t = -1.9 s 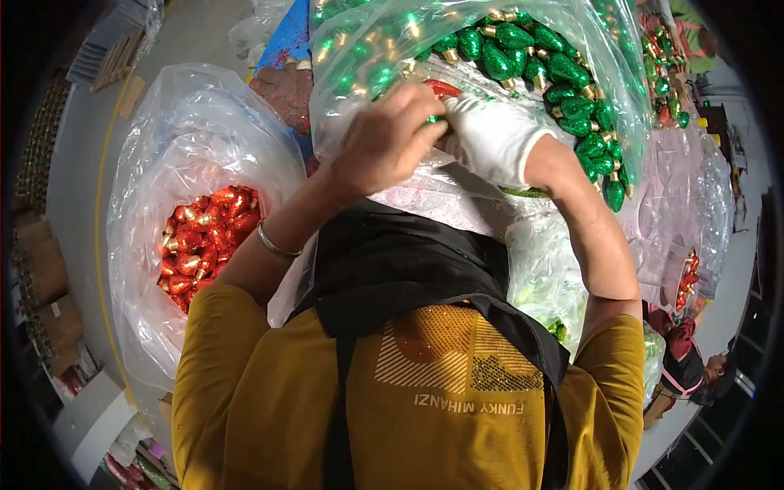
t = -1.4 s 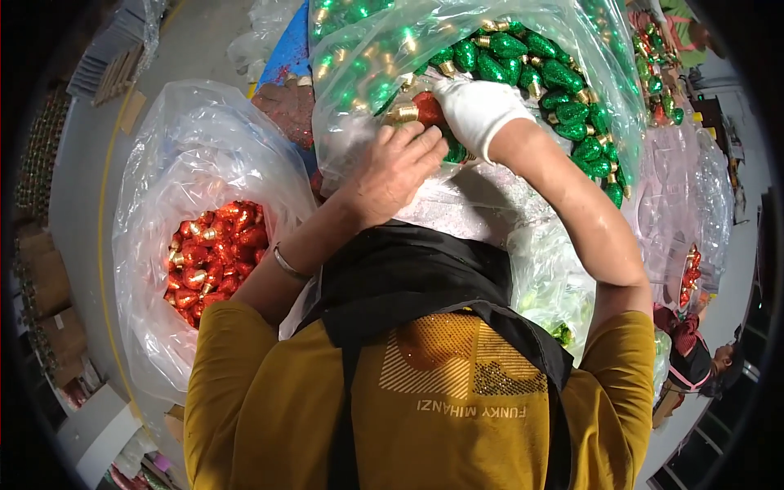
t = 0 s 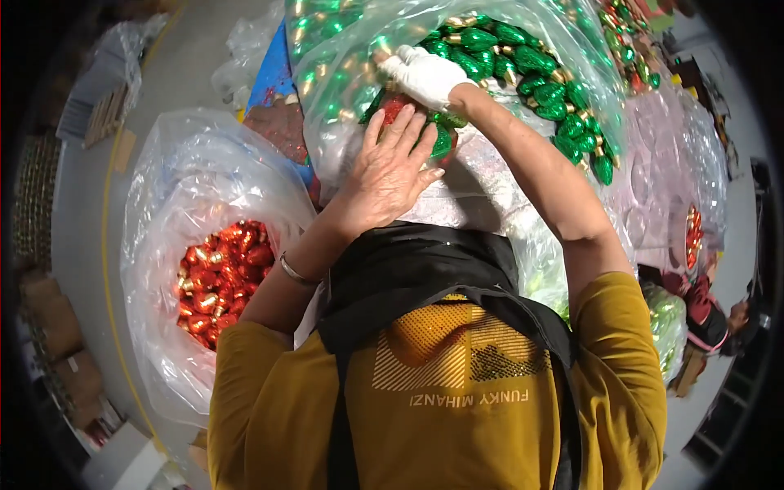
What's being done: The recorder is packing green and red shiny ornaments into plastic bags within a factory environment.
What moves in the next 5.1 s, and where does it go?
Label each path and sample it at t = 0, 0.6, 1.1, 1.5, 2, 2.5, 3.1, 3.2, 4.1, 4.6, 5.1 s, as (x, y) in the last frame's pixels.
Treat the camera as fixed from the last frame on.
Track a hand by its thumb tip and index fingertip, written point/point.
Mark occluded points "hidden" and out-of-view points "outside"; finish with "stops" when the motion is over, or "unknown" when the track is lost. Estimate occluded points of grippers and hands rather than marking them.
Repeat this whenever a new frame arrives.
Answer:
clear plastic tub: (426, 142) (430, 152) (653, 193) (634, 128) (640, 89) stops
dark green glitter bulb ornament: (439, 141) (434, 140) (665, 190) (639, 109) (639, 82) (639, 82) (639, 82) (639, 82) (639, 82) hidden hidden
lime glitter bulb ornament: (448, 119) (468, 123) (681, 192) (669, 128) (654, 84) hidden hidden hidden hidden hidden hidden
red glitter bulb ornament: (392, 114) (585, 134) (683, 171) (649, 103) hidden hidden hidden hidden hidden hidden hidden
clear plastic tub: hidden hidden hidden hidden (658, 125) (637, 156) (490, 153) stops
red glitter bulb ornament: hidden hidden hidden hidden hidden hidden (374, 139) (379, 138) (450, 136) (512, 138) (533, 143)
dark green glitter bulb ornament: hidden hidden hidden hidden hidden hidden hidden hidden hidden (493, 63) (516, 81)
lime glitter bulb ornament: hidden hidden hidden hidden hidden hidden hidden hidden hidden (639, 220) (543, 98)
left hand: (431, 168)/(437, 129) (444, 162)/(465, 109) (474, 159)/(493, 131) (241, 194)/(220, 180) (240, 251)/(235, 244) (261, 265)/(254, 258) (378, 147)/(377, 112) (369, 114)/(375, 83) (368, 118)/(360, 90) (510, 84)/(483, 37) (526, 105)/(515, 63)
right hand: (383, 64)/(394, 55) (456, 165)/(460, 155) (664, 219)/(670, 219) (646, 119)/(647, 114) (663, 136)/(677, 143) (653, 145)/(653, 136) (550, 177)/(560, 158) (597, 220)/(607, 209) (539, 302)/(543, 296) (630, 224)/(640, 212) (532, 113)/(541, 107)

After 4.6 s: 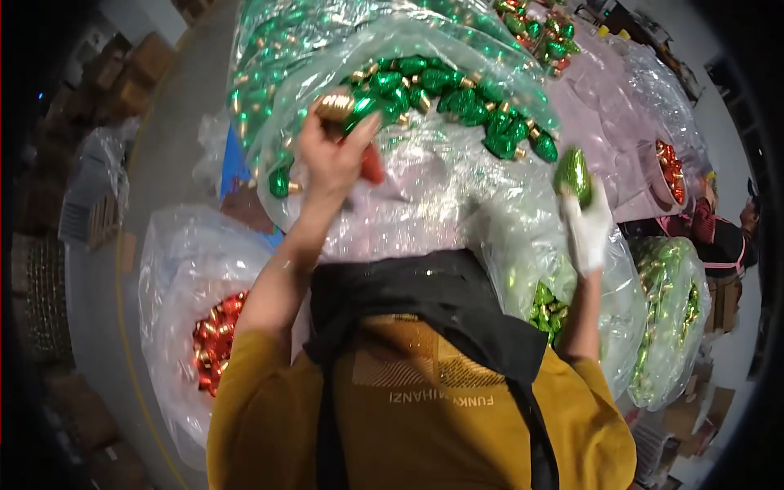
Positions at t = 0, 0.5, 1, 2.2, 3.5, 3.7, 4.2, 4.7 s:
clear plastic tub: (398, 171) (398, 171) (398, 171) (423, 206) (404, 210) (408, 210) (411, 213) (369, 204)
red glitter bulb ornament: (370, 164) (419, 157) (424, 190) (424, 190) (395, 197) (396, 196) (396, 198) (376, 183)
dark green glitter bulb ornament: (355, 111) (401, 111) (422, 143) (423, 216) (364, 208) stops
lime glitter bulb ornament: (573, 178) (437, 113) (451, 151) (442, 206) (427, 208) (427, 210) (411, 209) (391, 207)
left hand: (375, 121)/(344, 94) (419, 128)/(391, 98) (434, 166)/(407, 123) (402, 223)/(402, 216) (384, 218)/(386, 214) (385, 215)/(387, 211) (386, 213)/(388, 210) (341, 228)/(351, 214)
right hand: (562, 186)/(575, 170) (431, 132)/(445, 121) (439, 154)/(452, 134) (445, 192)/(446, 182) (410, 202)/(387, 195) (412, 201)/(400, 197) (421, 215)/(414, 214) (570, 293)/(565, 287)

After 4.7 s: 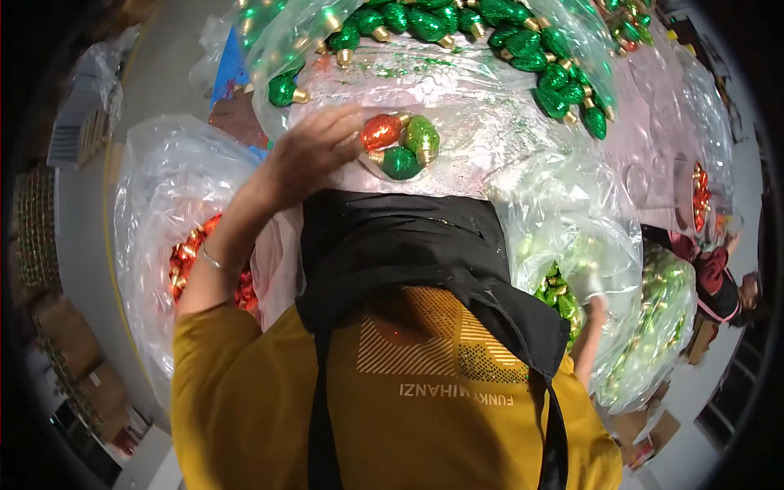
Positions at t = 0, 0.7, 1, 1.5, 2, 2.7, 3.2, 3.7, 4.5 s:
clear plastic tub: (399, 147) (399, 147) (399, 147) (399, 147) (399, 147) (399, 147) (399, 147) (387, 157) (389, 157)
red glitter bulb ornament: hidden hidden hidden hidden (363, 87) (391, 148) (390, 170) (392, 174) (401, 172)
dark green glitter bulb ornament: hidden hidden hidden (544, 88) (452, 82) (412, 123) (369, 119) (395, 150) (402, 146)
lime glitter bulb ornament: hidden hidden hidden (555, 141) (492, 149) (476, 146) (445, 142) (448, 154) (375, 128)
left hand: (346, 156)/(360, 139) (289, 158)/(290, 142) (230, 260)/(214, 260) (233, 269)/(221, 260) (384, 104)/(366, 66) (374, 146)/(397, 119) (379, 186)/(382, 165) (373, 179)/(387, 157) (373, 188)/(382, 170)
right hand: (575, 265)/(570, 257) (533, 286)/(530, 281) (530, 283)/(529, 272) (547, 102)/(555, 89) (455, 83)/(449, 74) (413, 122)/(408, 89) (372, 123)/(385, 107) (396, 156)/(404, 146) (405, 117)/(401, 108)

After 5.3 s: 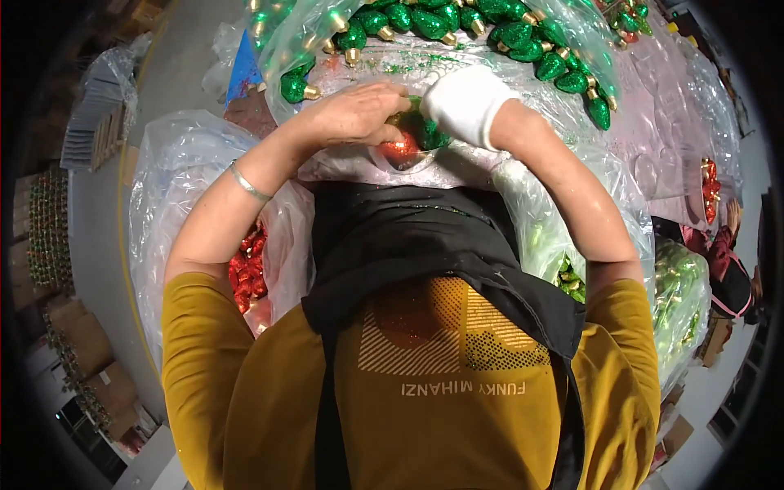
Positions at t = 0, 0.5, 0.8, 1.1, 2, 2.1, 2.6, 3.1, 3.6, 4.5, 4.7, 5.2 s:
clear plastic tub: (405, 141) (418, 137) (424, 134) (396, 130) (383, 118) (383, 118) (383, 118) (383, 118) (383, 118) (383, 118) (383, 118) (394, 127)
dark green glitter bulb ornament: (431, 132) (422, 124) (416, 119) (409, 114) (409, 114) (409, 114) (409, 114) (409, 114) hidden hidden hidden hidden
lime glitter bulb ornament: (410, 122) (405, 120) (401, 118) (395, 113) (376, 101) (376, 101) (376, 101) (376, 101) (376, 101) hidden hidden hidden
red glitter bulb ornament: hidden hidden hidden hidden hidden hidden (203, 235) (395, 93) (370, 77) (391, 67) (394, 73) (400, 86)
dark green glitter bulb ornament: hidden hidden hidden hidden hidden hidden (546, 67) (513, 86) (381, 77) (399, 108) (406, 110) (391, 123)
lime glitter bulb ornament: hidden hidden hidden hidden (510, 134) (536, 67) (539, 97) (541, 140) (431, 94) (422, 72) (430, 76) (417, 91)
left hand: (398, 135)/(409, 107) (371, 136)/(400, 106) (403, 141)/(409, 102) (403, 118)/(382, 81) (265, 258)/(260, 254) (269, 261)/(263, 253) (218, 240)/(205, 218) (398, 109)/(405, 72) (375, 68)/(386, 56) (378, 97)/(390, 76) (400, 110)/(398, 85) (378, 127)/(390, 95)
right hand: (444, 105)/(441, 103) (360, 141)/(349, 137) (456, 171)/(451, 156) (574, 321)/(578, 321) (497, 135)/(502, 129) (526, 66)/(536, 52) (523, 98)/(534, 81) (566, 103)/(537, 73) (404, 51)/(387, 51) (438, 36)/(423, 30) (441, 43)/(432, 35) (431, 111)/(411, 98)

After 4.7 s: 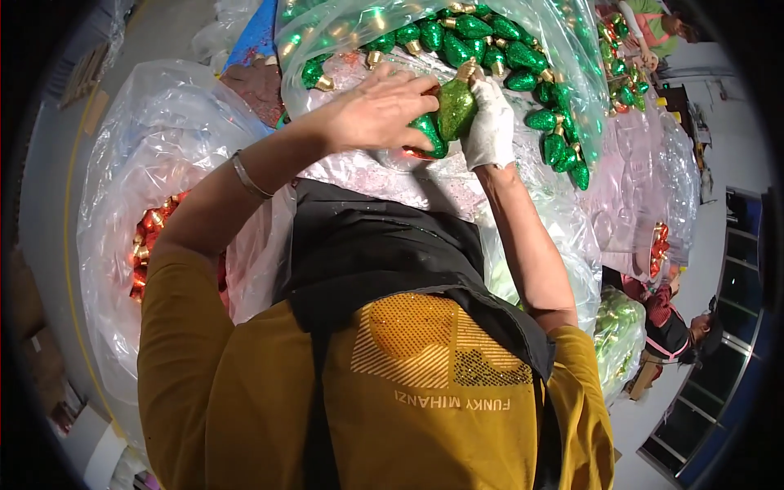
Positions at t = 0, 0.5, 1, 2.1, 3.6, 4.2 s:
clear plastic tub: (416, 145) (419, 151) (434, 152) (435, 137) (631, 112) (633, 120)
red glitter bulb ornament: (429, 96) (430, 110) (447, 121) (442, 102) (645, 116) hidden
dark green glitter bulb ornament: (426, 135) (411, 144) (422, 156) (423, 123) (637, 97) hidden
lime glitter bulb ornament: (456, 108) (452, 122) (440, 152) (450, 153) hidden hidden
left hand: (422, 134)/(424, 107) (398, 144)/(416, 115) (409, 153)/(447, 113) (423, 159)/(428, 149) (321, 131)/(316, 132) (242, 148)/(240, 145)
right hand: (480, 82)/(470, 70) (458, 145)/(446, 129) (448, 168)/(450, 158) (456, 145)/(457, 130) (622, 113)/(630, 111) (632, 225)/(637, 220)

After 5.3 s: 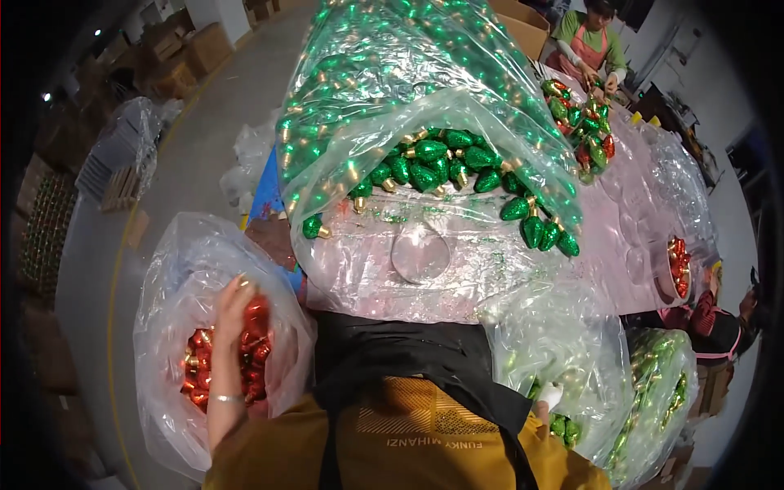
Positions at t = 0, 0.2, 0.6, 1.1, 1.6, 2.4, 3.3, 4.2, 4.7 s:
clear plastic tub: (420, 252) (420, 252) (420, 252) (420, 252) (420, 252) (416, 271) stops
red glitter bulb ornament: (256, 314) (294, 305) (297, 225) (351, 237) (412, 250) (409, 279) stops
dark green glitter bulb ornament: (312, 227) (312, 227) (334, 217) (375, 200) (445, 201) (424, 255) (396, 262) stops
lime glitter bulb ornament: hidden hidden hidden (573, 353) (444, 232) (426, 276) hidden hidden hidden
left hand: (251, 289)/(257, 283) (300, 281)/(302, 278) (328, 229)/(329, 223) (366, 199)/(357, 185) (432, 204)/(423, 192) (387, 291)/(390, 286) (375, 287)/(385, 282) (379, 282)/(391, 277) (375, 276)/(393, 271)
right hand: (551, 381)/(554, 384) (549, 392)/(557, 391) (530, 393)/(544, 395) (564, 357)/(575, 349) (434, 242)/(444, 231) (446, 287)/(452, 282) (411, 272)/(409, 269) (434, 282)/(421, 263) (435, 271)/(431, 266)

